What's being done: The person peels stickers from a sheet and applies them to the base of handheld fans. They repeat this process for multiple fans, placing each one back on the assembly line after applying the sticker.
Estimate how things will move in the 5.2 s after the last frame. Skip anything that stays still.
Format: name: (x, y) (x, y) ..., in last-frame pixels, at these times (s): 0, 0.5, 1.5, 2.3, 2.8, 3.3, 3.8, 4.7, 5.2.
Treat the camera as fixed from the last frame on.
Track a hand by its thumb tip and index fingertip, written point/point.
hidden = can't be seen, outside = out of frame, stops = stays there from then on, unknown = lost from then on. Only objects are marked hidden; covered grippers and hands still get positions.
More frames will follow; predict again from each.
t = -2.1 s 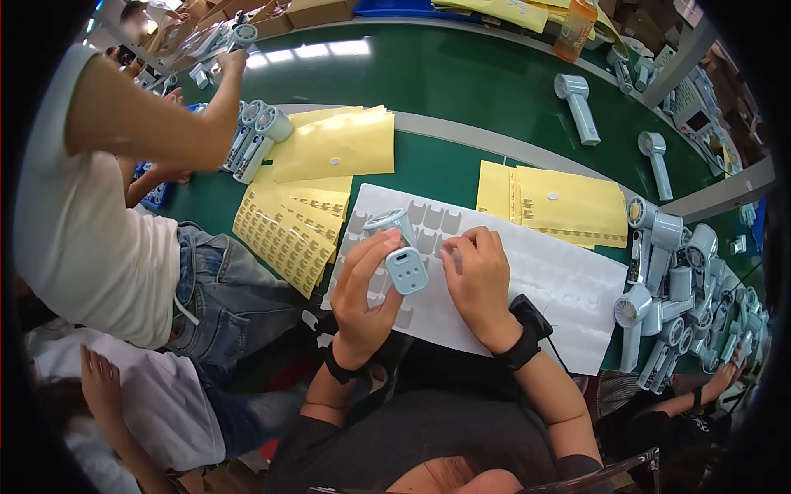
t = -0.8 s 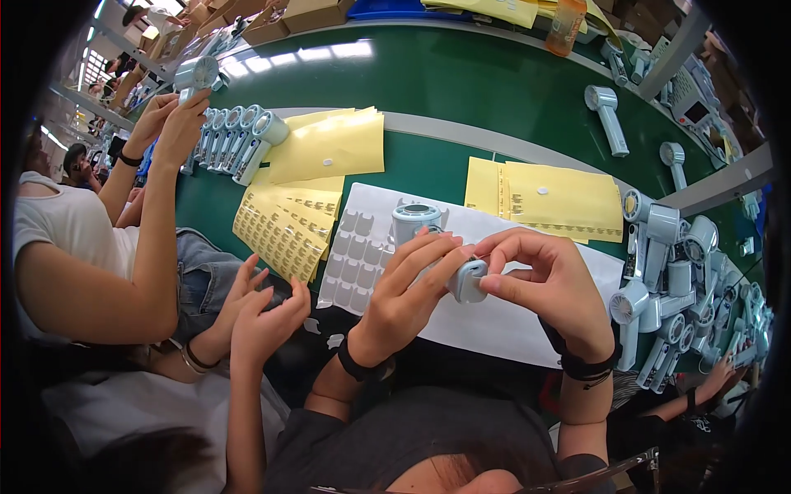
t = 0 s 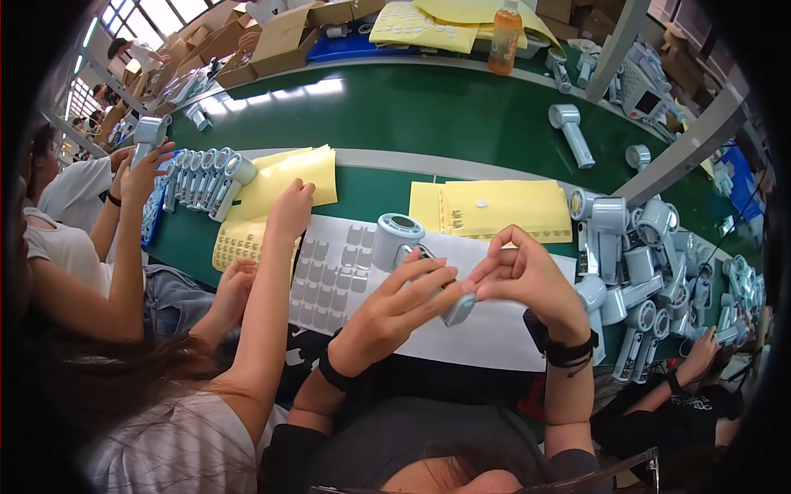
light blue handheld fan: (424, 266) (443, 251) (443, 248) (441, 248) (439, 244) (439, 238) (436, 162) (447, 118) (228, 101)
small white sticker: (481, 204) (482, 211) (485, 225) (460, 283) (473, 263) (484, 259) (511, 242) (508, 249) (494, 246)
left hand: (430, 301)/(460, 279) (434, 285)/(470, 262) (421, 271)/(453, 247) (432, 277)/(453, 246) (451, 293)/(460, 253) (454, 288)/(456, 248) (446, 199)/(436, 161) (487, 179)/(466, 142) (430, 283)/(425, 262)
right hand: (482, 272)/(485, 258) (486, 203)/(492, 205) (489, 226)/(492, 228) (460, 285)/(466, 285) (477, 265)/(483, 262) (488, 254)/(495, 254) (513, 243)/(519, 244) (511, 250)/(519, 249) (502, 240)/(510, 239)

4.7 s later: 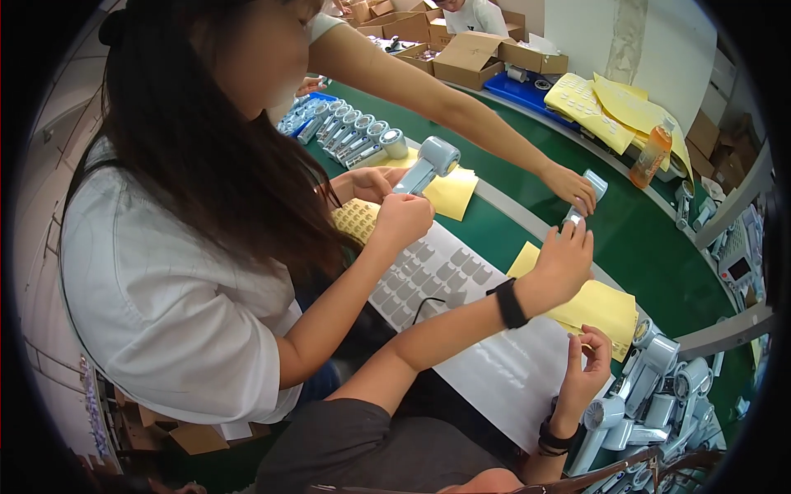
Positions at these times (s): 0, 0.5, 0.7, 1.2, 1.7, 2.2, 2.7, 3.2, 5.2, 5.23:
light blue handheld fan: (583, 203) (433, 89) (351, 53) (351, 53) (351, 53) hidden hidden hidden hidden hidden
light blue handheld fan: (424, 169) (424, 169) (424, 169) (424, 169) (542, 169) (515, 187) (496, 241) (554, 287) (573, 295) (580, 285)
gray sticker: hidden hidden hidden hidden hidden hidden (497, 271) (565, 323) (570, 334) (586, 327)
small white sticker: (572, 335) (563, 327) (573, 298) stops
left hand: (586, 270)/(585, 230) (498, 327)/(505, 308) (496, 332)/(503, 312) (533, 283)/(531, 260) (524, 192)/(512, 175) (529, 165)/(501, 154) (511, 249)/(473, 210) (550, 315)/(551, 275) (571, 320)/(599, 302) (578, 314)/(610, 298)
right hand: (574, 337)/(580, 340) (571, 326)/(577, 329) (571, 301)/(579, 305) (564, 309)/(568, 303) (498, 308)/(502, 293) (489, 273)/(494, 271) (493, 269)/(497, 270) (578, 324)/(585, 319) (570, 327)/(601, 317) (571, 324)/(600, 313)

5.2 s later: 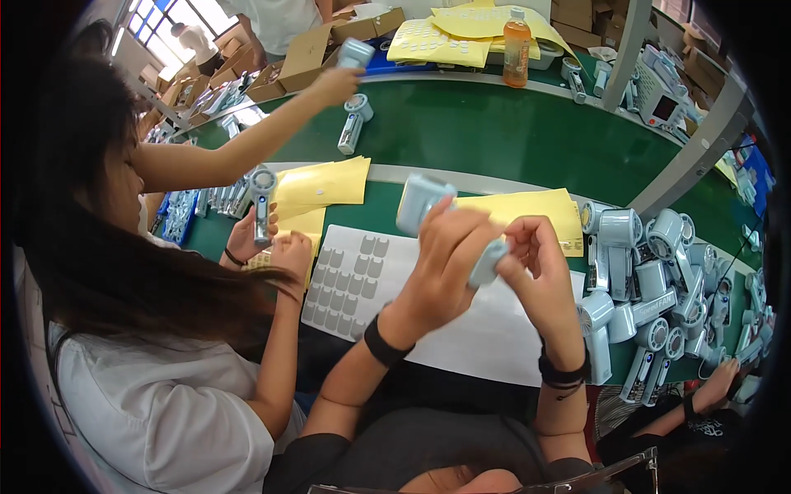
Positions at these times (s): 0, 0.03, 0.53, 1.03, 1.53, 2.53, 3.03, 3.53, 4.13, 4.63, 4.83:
light blue handheld fan: (454, 231) (458, 218) (445, 115) (544, 135) stops
light blue handheld fan: (355, 121) (355, 121) (355, 121) (381, 115) (393, 109) (479, 242) (477, 246) (486, 109) (500, 128) stops
light blue handheld fan: (262, 201) (262, 201) (262, 201) (262, 201) (262, 201) (262, 201) (262, 201) (262, 201) (262, 201) (402, 116) (409, 106)
gray sticker: (489, 264) (501, 249) hidden hidden hidden hidden hidden hidden hidden hidden hidden
left hand: (485, 249)/(495, 220) (490, 240)/(506, 208) (466, 136)/(484, 132) (416, 123)/(408, 109) (398, 117)/(379, 112) (502, 256)/(495, 230) (503, 256)/(500, 235) (518, 133)/(529, 116) (452, 118)/(446, 103) (420, 149)/(405, 141) (413, 118)/(393, 109)
right hand: (488, 257)/(516, 229) (487, 253)/(514, 225) (429, 283)/(424, 256) (390, 248)/(394, 242) (384, 245)/(387, 243) (516, 267)/(554, 221) (518, 267)/(557, 234) (471, 241)/(474, 239) (389, 249)/(389, 241) (376, 241)/(378, 234) (374, 240)/(376, 236)

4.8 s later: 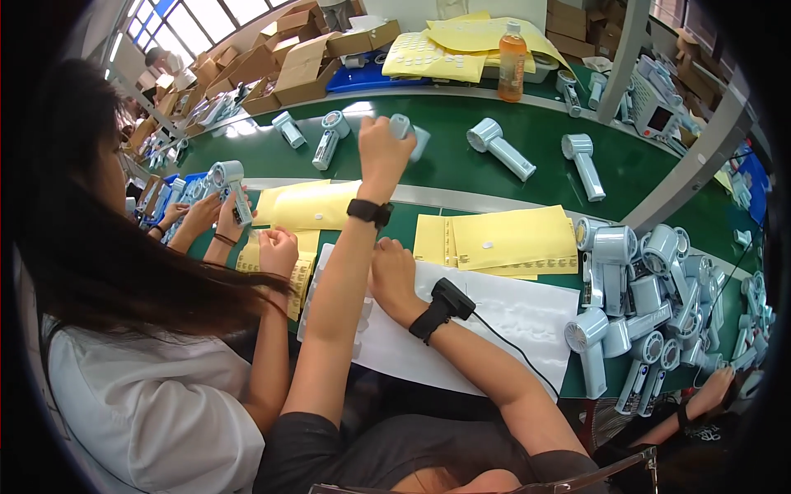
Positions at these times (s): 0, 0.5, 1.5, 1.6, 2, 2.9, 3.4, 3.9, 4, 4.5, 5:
light blue handheld fan: (408, 136) (416, 284) (474, 287) (472, 281) (482, 150) (558, 178) stops
light blue handheld fan: (330, 138) (330, 138) (330, 138) (330, 138) (330, 138) (445, 144) (529, 277) (524, 279) (526, 278) (526, 193) (454, 127)
gray sticker: hidden hidden (551, 278) (545, 288) (541, 284) (528, 288) (530, 288) (532, 292) (534, 293) (552, 205) hidden
left hand: (409, 137)/(390, 128) (440, 253)/(393, 224) (489, 312)/(517, 296) (486, 308)/(515, 295) (490, 184)/(505, 182) (451, 154)/(431, 136) (532, 277)/(515, 255) (536, 278)/(520, 262) (537, 278)/(521, 263) (538, 213)/(540, 191) (463, 149)/(473, 135)
right hand: (369, 260)/(372, 256) (437, 238)/(442, 233) (559, 291)/(579, 257) (559, 289)/(578, 259) (553, 287)/(566, 266) (540, 286)/(558, 262) (539, 285)/(576, 259) (538, 291)/(575, 266) (537, 291)/(576, 267) (521, 271)/(551, 251) (460, 297)/(473, 277)

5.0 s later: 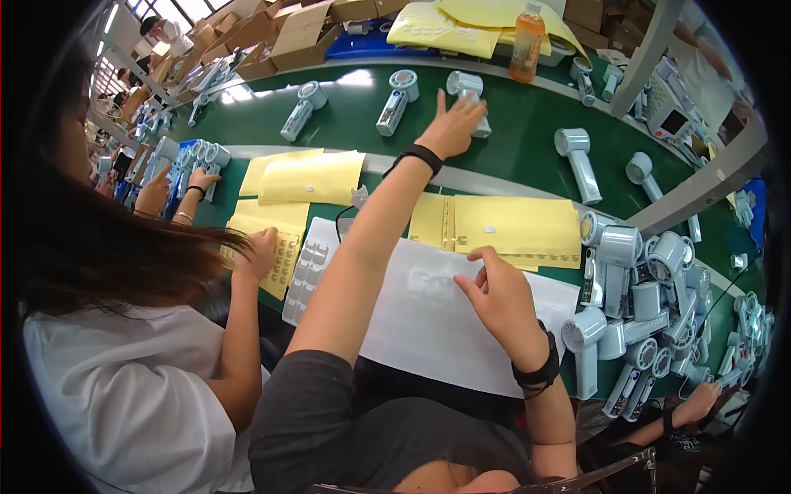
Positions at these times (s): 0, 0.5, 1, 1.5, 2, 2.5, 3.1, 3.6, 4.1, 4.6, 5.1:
light blue handheld fan: (470, 101) (607, 161) stops
light blue handheld fan: (397, 101) (385, 108) (272, 183) (355, 302) (422, 315) (431, 319) (446, 315) (458, 312) (508, 132) (483, 139) (483, 139)
light blue handheld fan: (303, 109) (303, 109) (303, 109) (303, 109) (303, 109) (303, 109) (303, 109) (303, 109) (303, 109) (437, 113) (380, 122)
gray sticker: hidden hidden hidden (460, 248) (454, 311) (460, 311) (471, 314) (473, 304) (538, 151) hidden hidden
left hand: (472, 126)/(485, 112) (406, 104)/(390, 90) (331, 139)/(291, 117) (416, 262)/(382, 239) (467, 280)/(451, 260) (467, 281)/(455, 262) unknown
right hand: (460, 284)/(475, 264) (383, 276)/(381, 259) (369, 263)/(372, 258) (465, 248)/(473, 242) (467, 313)/(513, 267) (470, 311)/(522, 276) (482, 315)/(530, 283) (479, 301)/(531, 277) (477, 266)/(494, 266) (392, 284)/(393, 272) (361, 295)/(357, 285)

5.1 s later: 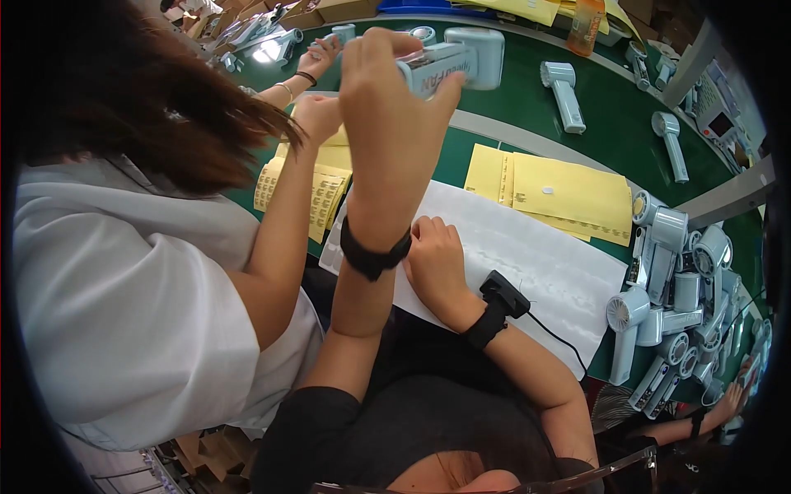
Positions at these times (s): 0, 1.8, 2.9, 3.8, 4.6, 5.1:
light blue handheld fan: (450, 63) (583, 277) (633, 109) stops
light blue handheld fan: (419, 38) (419, 38) (419, 38) (358, 175) (362, 188) (459, 197)
gray sticker: hidden hidden hidden hidden (419, 219) (479, 227)
left hand: (443, 77)/(407, 44) (566, 268)/(569, 254) (555, 104)/(568, 88) (378, 136)/(328, 122) (413, 196)/(355, 154) (479, 224)/(481, 180)
right hand: (405, 248)/(402, 238) (582, 292)/(623, 263) (500, 262)/(512, 242) (431, 237)/(428, 229) (428, 215)/(435, 211) (491, 221)/(518, 191)

